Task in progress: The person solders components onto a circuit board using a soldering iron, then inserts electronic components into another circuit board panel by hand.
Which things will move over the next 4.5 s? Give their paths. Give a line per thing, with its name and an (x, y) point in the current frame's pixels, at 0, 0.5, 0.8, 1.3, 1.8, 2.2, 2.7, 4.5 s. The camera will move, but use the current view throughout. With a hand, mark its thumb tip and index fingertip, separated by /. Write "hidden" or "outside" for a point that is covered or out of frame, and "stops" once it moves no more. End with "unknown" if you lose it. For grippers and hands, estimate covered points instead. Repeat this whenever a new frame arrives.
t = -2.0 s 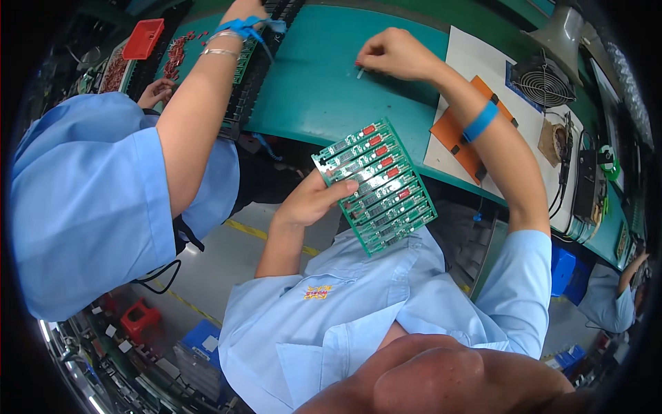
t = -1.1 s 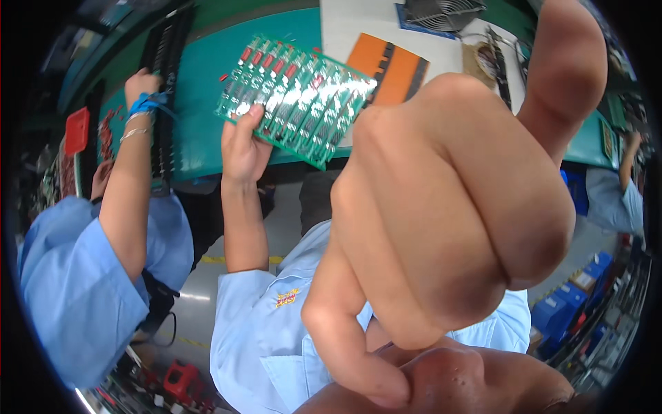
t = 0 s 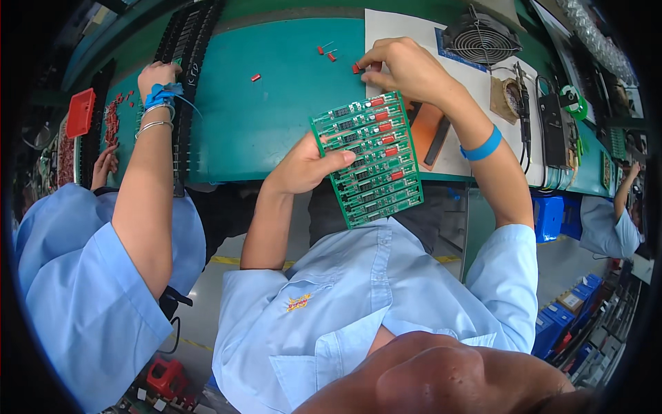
green circuit board panel: (368, 158) (368, 156) (366, 155) (360, 124) (365, 108) (366, 108) (367, 108) hidden
small red capacitor: hidden (361, 64) (368, 71) (382, 85) (398, 105) (399, 105) (397, 107) hidden
left hand: (347, 156)/(362, 131) (348, 155)/(361, 131) (346, 153)/(358, 127) (343, 134)/(353, 110) (347, 128)/(347, 92) stops
right hand: (369, 70)/(365, 61) (362, 67)/(363, 63) (350, 67)/(355, 60) (436, 43)/(418, 41) (405, 112)/(400, 100) (407, 110)/(401, 101) (403, 112)/(398, 103) (359, 66)/(357, 57)

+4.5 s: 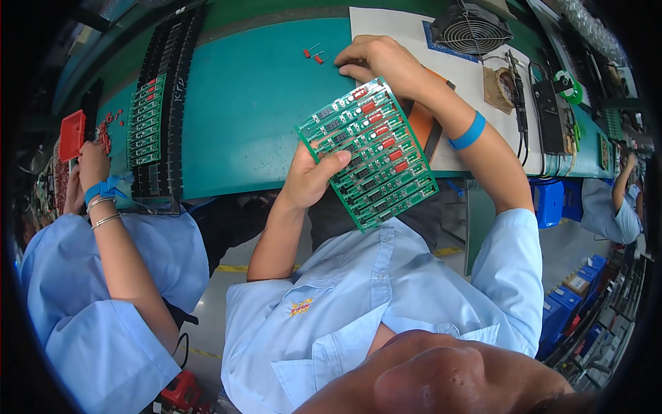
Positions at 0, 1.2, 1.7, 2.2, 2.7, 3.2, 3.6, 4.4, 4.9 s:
green circuit board panel: hidden (353, 111) (354, 110) (353, 110) (354, 110) (355, 110) (352, 110) (355, 111) (367, 141)
small red capacitor: hidden (373, 96) (373, 95) (373, 96) (374, 95) (376, 96) (377, 97) (376, 98) (391, 133)
small red capacitor: hidden (414, 113) (403, 117) (404, 116) (406, 112) (406, 115) (400, 112) (397, 108) (410, 154)
right hand: (346, 67)/(343, 58) (421, 112)/(413, 102) (408, 118)/(403, 109) (408, 116)/(403, 108) (410, 114)/(405, 106) (411, 115)/(407, 109) (405, 113)/(403, 106) (397, 110)/(393, 97) (389, 56)/(383, 57)

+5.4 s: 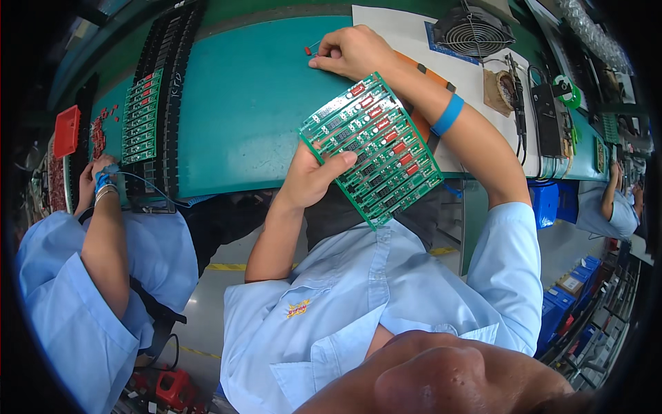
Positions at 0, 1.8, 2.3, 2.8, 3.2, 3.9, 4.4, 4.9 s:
green circuit board panel: (372, 149) (355, 113) (355, 112) (356, 112) (356, 112) (347, 115) (340, 110) (350, 112)
small red capacitor: (399, 148) (375, 100) (376, 99) (375, 100) (376, 101) (365, 101) (352, 96) (353, 99)
small red capacitor: (412, 169) (398, 110) (398, 111) (398, 112) (399, 112) (388, 112) (374, 106) (376, 110)
small red capacitor: (319, 57) (423, 123) (424, 122) (423, 123) (421, 122) (418, 123) (406, 114) (408, 118)
left hand: (347, 158)/(352, 123) (336, 136)/(328, 95) (336, 135)/(327, 95) (338, 137)/(328, 95) (338, 138)/(330, 95) (328, 137)/(323, 101) (320, 133)/(317, 98) (317, 133)/(317, 103)
right hand: (322, 60)/(328, 56) (421, 134)/(417, 118) (420, 133)/(416, 117) (421, 134)/(415, 118) (418, 133)/(414, 119) (415, 129)/(413, 116) (406, 122)/(408, 107) (405, 124)/(407, 100)

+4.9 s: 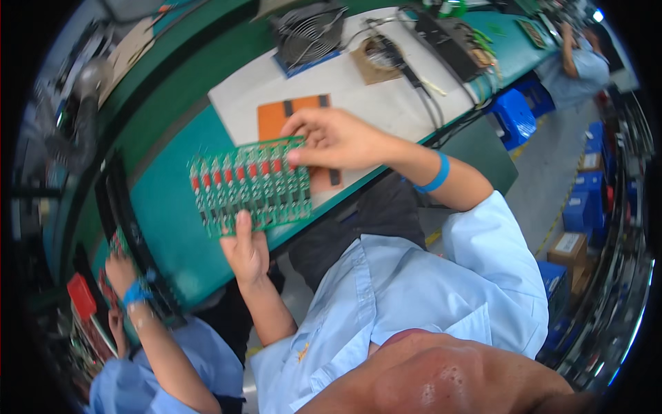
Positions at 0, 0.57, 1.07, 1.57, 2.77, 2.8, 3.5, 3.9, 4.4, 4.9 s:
green circuit board panel: (251, 186) (257, 185) (256, 184) (279, 198) (256, 181) (256, 181) (257, 181) (260, 181) (258, 184) (261, 186)
small red capacitor: (252, 170) (261, 166) (261, 164) (290, 179) (256, 160) (256, 161) (259, 162) stops
small red capacitor: (276, 166) (285, 163) (285, 162) (315, 185) (281, 154) (281, 154) (284, 157) stops
small red capacitor: (291, 162) (295, 164) (295, 163) (328, 187) (294, 151) (294, 151) (296, 155) stops
small red capacitor: (197, 156) (197, 156) (197, 156) (197, 156) (314, 163) (313, 162) (309, 160) (306, 160) (307, 156) (311, 156)
left hand: (242, 216)/(229, 192) (248, 212)/(225, 184) (250, 212)/(226, 184) (259, 218)/(241, 189) (252, 211)/(228, 183) (252, 213)/(227, 184) (250, 211)/(224, 185) (252, 213)/(227, 185) stops
right hand: (295, 167)/(288, 143) (295, 161)/(288, 141) (297, 162)/(288, 144) (267, 122)/(260, 115) (328, 157)/(316, 145) (328, 159)/(316, 147) (322, 163)/(315, 155) (319, 161)/(313, 154) (318, 143)/(320, 140) (319, 204)/(314, 199)

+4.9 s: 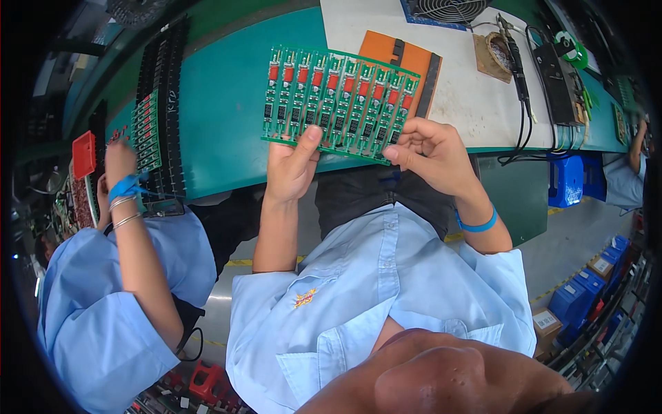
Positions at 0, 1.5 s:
green circuit board panel: (339, 105) (309, 176)
orange fixture plate with black strips: (403, 62) (379, 110)
small red capacitor: (349, 85) (287, 184)
small red capacitor: (379, 92) (278, 157)
small red capacitor: (393, 97) (273, 142)
small red capacitor: (407, 101) (269, 129)
left hand: (312, 132)/(303, 93) (229, 185)/(323, 125)
right hand: (390, 152)/(386, 143) (353, 95)/(361, 48)

